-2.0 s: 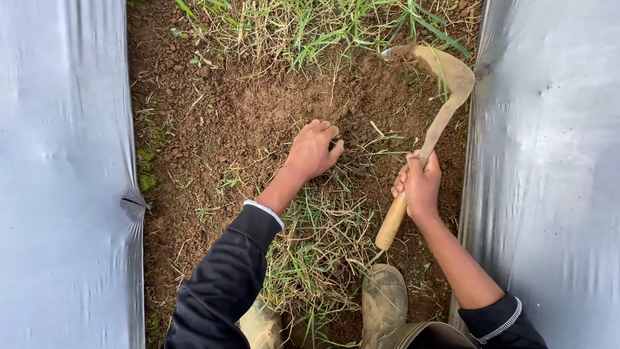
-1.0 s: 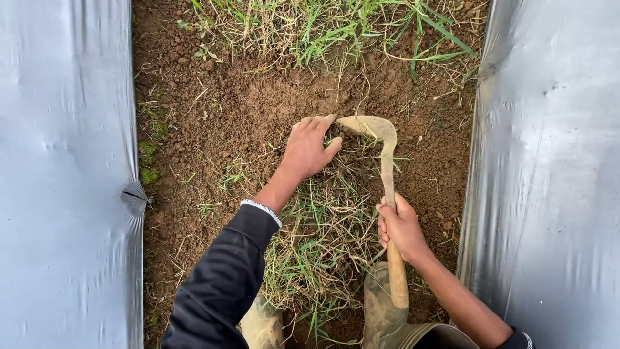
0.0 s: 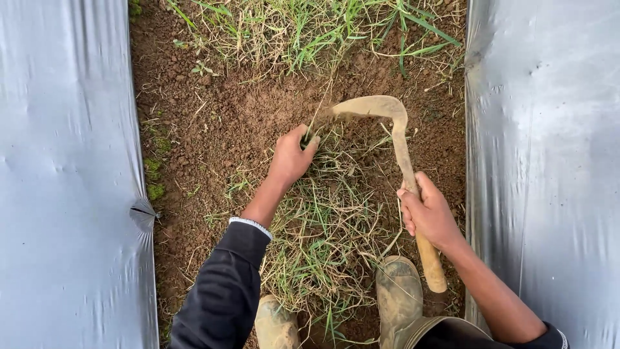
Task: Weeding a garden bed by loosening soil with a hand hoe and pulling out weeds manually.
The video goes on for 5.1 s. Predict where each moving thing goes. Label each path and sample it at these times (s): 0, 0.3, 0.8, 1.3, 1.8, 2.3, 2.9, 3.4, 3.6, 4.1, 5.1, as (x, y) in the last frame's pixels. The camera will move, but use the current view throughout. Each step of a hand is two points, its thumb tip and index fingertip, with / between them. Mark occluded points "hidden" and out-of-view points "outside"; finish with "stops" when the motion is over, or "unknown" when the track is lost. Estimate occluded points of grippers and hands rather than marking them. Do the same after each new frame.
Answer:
curved hand hoe with wooden handle: (406, 170) (417, 132) (393, 120) (385, 131) (385, 143) (369, 176) (403, 119) (390, 95) (389, 88) (390, 97) (403, 112)
left hand: (317, 144)/(313, 148) (311, 154)/(302, 159) stops
right hand: (405, 194)/(398, 189) (405, 145)/(403, 149) (385, 135)/(385, 130) (376, 146)/(372, 145) (378, 158)/(375, 155) (366, 188)/(363, 184) (393, 132)/(392, 134) (380, 108)/(377, 107) (380, 102)/(377, 101) (379, 112)/(378, 110) (392, 129)/(390, 126)

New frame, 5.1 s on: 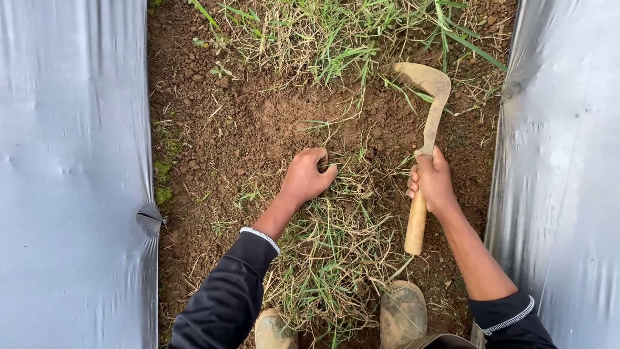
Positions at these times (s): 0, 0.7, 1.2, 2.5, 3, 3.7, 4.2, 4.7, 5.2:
curved hand hoe with wooden handle: (429, 139) (387, 124) (408, 120) (399, 130) (398, 122) (390, 164) (423, 142) (395, 110) (390, 95)
left hand: (334, 172)/(322, 173) (334, 172)/(323, 173) (334, 170)/(323, 173) (336, 170)/(323, 172) (337, 173)/(325, 175) (350, 130)/(336, 102) (325, 132)/(321, 109) stops
right hand: (417, 155)/(414, 150) (381, 141)/(377, 139) (399, 136)/(396, 130) (391, 145)/(389, 142) (389, 139)/(390, 133) (385, 178)/(384, 169) (412, 160)/(408, 158) (386, 131)/(383, 128) (383, 115)/(382, 111)

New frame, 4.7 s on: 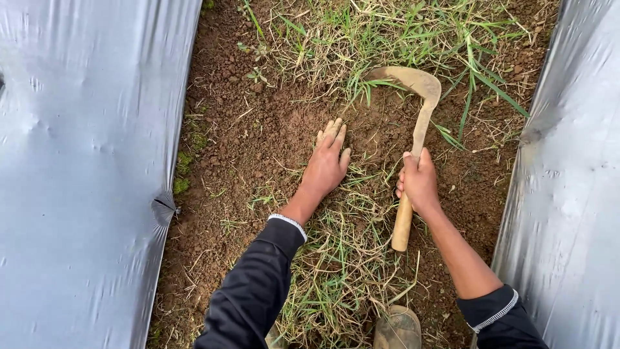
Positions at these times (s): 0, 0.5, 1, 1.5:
curved hand hoe with wooden handle: (418, 139) (416, 124) (408, 123) (415, 136)
right hand: (407, 158)/(404, 154) (406, 141)/(405, 138) (401, 142)/(402, 136) (404, 152)/(402, 151)

